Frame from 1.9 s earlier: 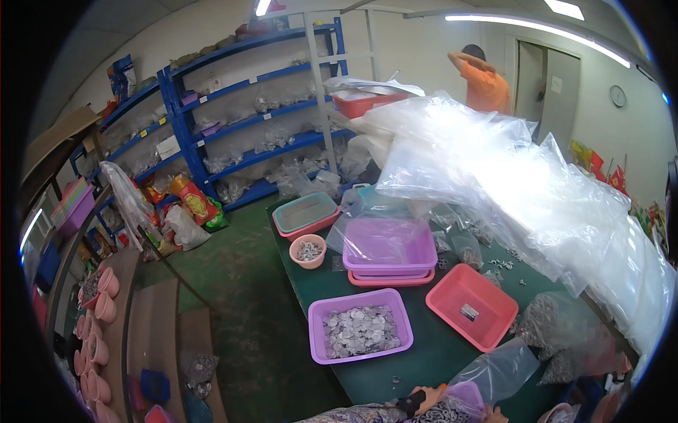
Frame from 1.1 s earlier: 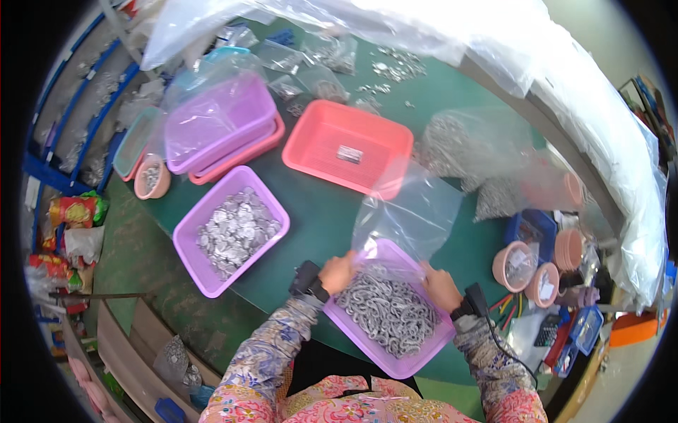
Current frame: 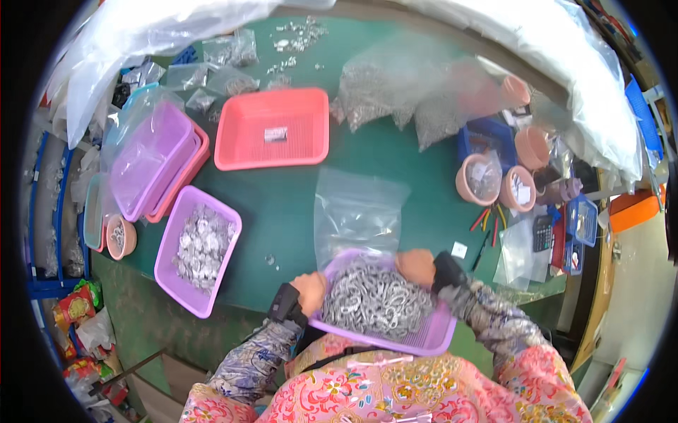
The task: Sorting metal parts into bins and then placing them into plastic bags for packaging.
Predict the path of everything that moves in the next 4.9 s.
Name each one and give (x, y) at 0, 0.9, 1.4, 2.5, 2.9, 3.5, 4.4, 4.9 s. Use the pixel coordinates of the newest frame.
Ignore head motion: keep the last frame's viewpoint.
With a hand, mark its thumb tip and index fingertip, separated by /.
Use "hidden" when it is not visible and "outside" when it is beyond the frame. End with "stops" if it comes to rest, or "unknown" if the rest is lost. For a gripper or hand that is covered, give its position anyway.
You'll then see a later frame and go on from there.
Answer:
purple plastic basket with label: (381, 305) (393, 321) (388, 317) (400, 322) (409, 324) (413, 318) (514, 217) (495, 256)
small clear zip bag: (360, 217) (373, 232) (376, 232) (378, 245) (382, 246) (382, 236) (383, 230) (377, 236)
batch of metal rings: (374, 299) (383, 298) (379, 292) (381, 281) (384, 260) (381, 232) (383, 230) (377, 234)
left hand: (316, 280)/(312, 285) (336, 282)/(328, 291) (336, 275)/(327, 283) (345, 280)/(332, 288) (346, 272)/(334, 280) (346, 261)/(331, 271) (366, 250)/(360, 267) (349, 256)/(352, 276)
right hand: (392, 258)/(399, 255) (411, 273)/(417, 273) (409, 269)/(416, 269) (415, 280)/(424, 284) (420, 276)/(431, 282) (422, 274)/(432, 278) (521, 278)/(524, 278) (531, 268)/(540, 263)

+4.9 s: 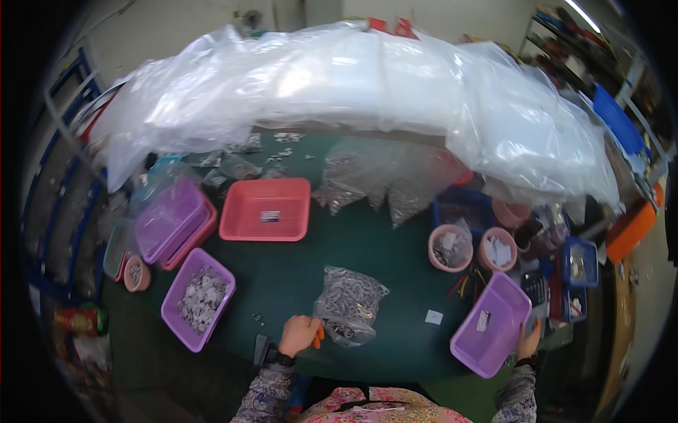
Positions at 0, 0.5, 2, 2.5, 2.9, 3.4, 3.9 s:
small clear zip bag: (350, 305) (357, 310) (342, 334) (337, 334) (348, 335) (345, 333) (352, 340)
batch of metal rings: (350, 302) (358, 306) (345, 333) (341, 336) (343, 332) (343, 334) (350, 341)
small white paper label: (433, 317) (433, 317) (433, 317) (437, 325) (335, 349) (329, 328) hidden
left hand: (322, 318)/(325, 337) (326, 318)/(320, 326) (298, 326)/(305, 348) (296, 324)/(305, 347) (310, 337)/(308, 349) (316, 343)/(310, 352) (344, 358)/(342, 325)
right hand: (527, 330)/(538, 323) (372, 342)/(377, 342) (412, 341)/(419, 326) (423, 343)/(436, 327) (373, 375)/(349, 351) (357, 356)/(337, 342) (379, 338)/(380, 313)

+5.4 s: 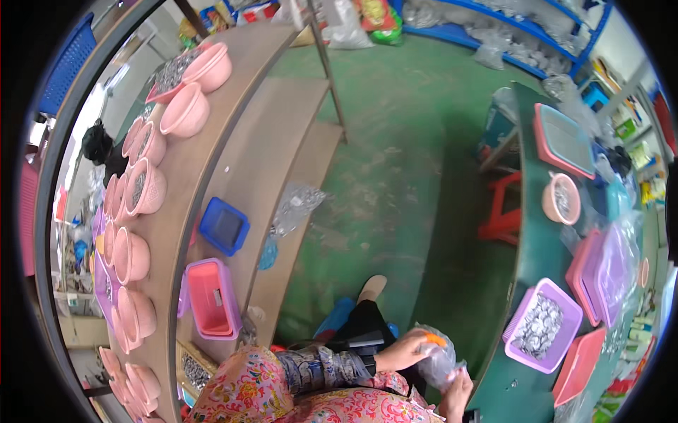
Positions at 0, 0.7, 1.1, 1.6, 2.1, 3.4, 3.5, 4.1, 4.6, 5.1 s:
small clear zip bag: (435, 355) (344, 282) (328, 249) (311, 252) hidden hidden hidden hidden hidden hidden
batch of metal rings: (435, 360) (344, 278) (328, 248) (312, 249) hidden hidden hidden hidden hidden hidden
small loose metal ring: (513, 384) (513, 384) (513, 384) (513, 384) (513, 384) (513, 384) (513, 384) (502, 384) (506, 380) (537, 248)
left hand: (432, 351)/(441, 343) (327, 287)/(330, 291) (312, 257)/(314, 258) (286, 262)/(289, 261) (269, 262)/(258, 263) (444, 324)/(450, 319) (454, 329)/(457, 325) (494, 382)/(512, 382) (503, 386)/(507, 381) (538, 241)/(535, 241)
right hand: (460, 370)/(451, 370) (356, 285)/(358, 289) (335, 258)/(335, 259) (307, 256)/(306, 258) (276, 250)/(273, 244) (452, 389)/(452, 381) (448, 406)/(450, 398) outside outside (496, 394)/(499, 387)

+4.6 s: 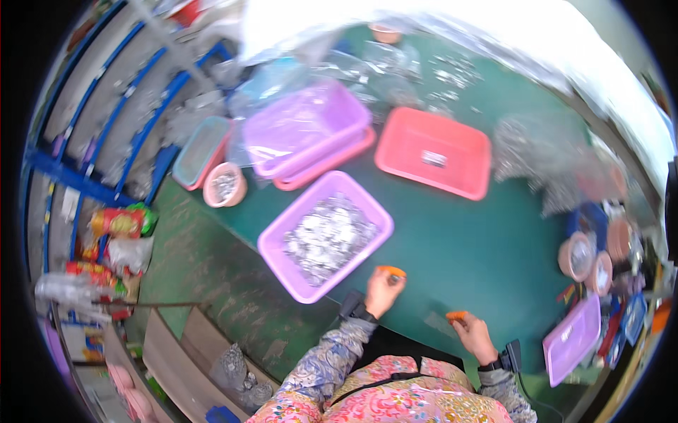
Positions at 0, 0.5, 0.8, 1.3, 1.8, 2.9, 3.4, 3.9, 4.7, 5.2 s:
purple plastic basket with label: (325, 236) (325, 236) (325, 236) (325, 236) (325, 236) (325, 236) (325, 236) (333, 236) (449, 304) (456, 305)
batch of flat metal discs: (327, 238) (327, 238) (327, 238) (327, 238) (327, 238) (327, 238) (327, 238) (336, 238) (448, 303) (454, 306)
small loose metal ring: (393, 278) (245, 228) (244, 212) (252, 209) (254, 205) (251, 200) stops
left hand: (403, 280)/(399, 275) (245, 229)/(248, 229) (243, 219)/(249, 215) (258, 212)/(259, 208) (252, 216)/(255, 212) (224, 197)/(224, 190) (231, 213)/(235, 205) (259, 235)/(263, 235) (399, 292)/(397, 280) (401, 323)/(400, 324)
right hand: (454, 323)/(452, 316) (398, 298)/(394, 292) (401, 302)/(397, 296) (397, 296)/(394, 290) (402, 299)/(399, 294) (418, 241)/(414, 236) (425, 246)/(424, 239) (403, 215)/(411, 207) (487, 339)/(498, 332) (475, 356)/(472, 346)

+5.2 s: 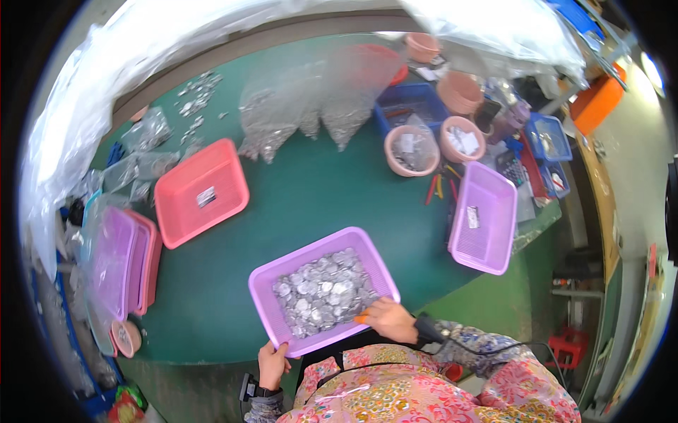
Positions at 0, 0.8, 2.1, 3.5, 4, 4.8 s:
purple plastic basket with label: (323, 291) (322, 296) (186, 194) (182, 265) (182, 265) hidden
batch of flat metal discs: (324, 292) (307, 263) (296, 272) stops
large purple plastic basket: (112, 262) (112, 262) (112, 262) (118, 258) (160, 244) (207, 271)
nested pink and purple baskets: (146, 262) (146, 262) (146, 262) (146, 262) (146, 262) (125, 262)
large clear plastic bag: (100, 249) (100, 249) (100, 249) (67, 294) (70, 280) (97, 245)
left hand: (285, 343)/(289, 343) (244, 300)/(269, 322) (219, 329)/(226, 326) (58, 316)/(55, 311) (62, 293)/(58, 289) (153, 289)/(147, 283)
right hand: (373, 324)/(360, 319) (345, 272)/(364, 259) (231, 206)/(221, 199) (146, 256)/(137, 255) (210, 254)/(195, 257) (248, 286)/(235, 287)

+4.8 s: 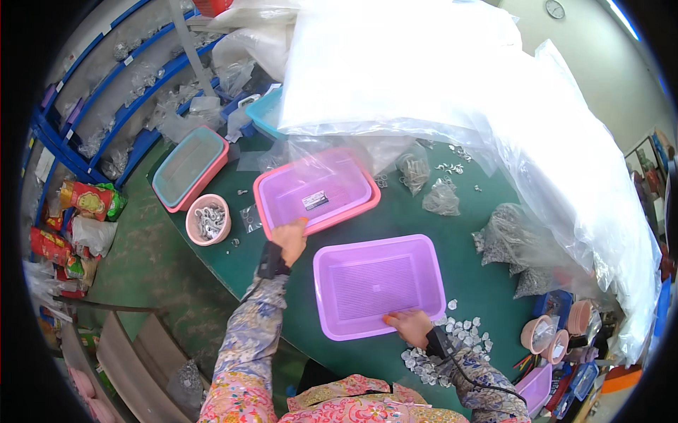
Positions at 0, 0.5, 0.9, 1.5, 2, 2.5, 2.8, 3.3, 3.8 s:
large purple plastic basket: (379, 286) (377, 321) hidden hidden hidden hidden hidden hidden hidden
nested pink and purple baskets: (316, 194) (367, 258) (365, 280) (325, 332) (184, 369) (116, 341) (105, 340) (95, 338) hidden
left hand: (301, 235)/(303, 225) (327, 320)/(338, 310) (351, 329)/(349, 299) (309, 348)/(285, 337) (199, 404)/(204, 394) outside outside (156, 382)/(162, 374) (250, 348)/(266, 347)
right hand: (398, 327)/(386, 318) (374, 346)/(370, 319) (421, 337)/(429, 317) (399, 306)/(397, 288) (248, 344)/(245, 331) (141, 322)/(148, 315) (121, 334)/(130, 329) (166, 342)/(172, 341) (375, 404)/(373, 396)

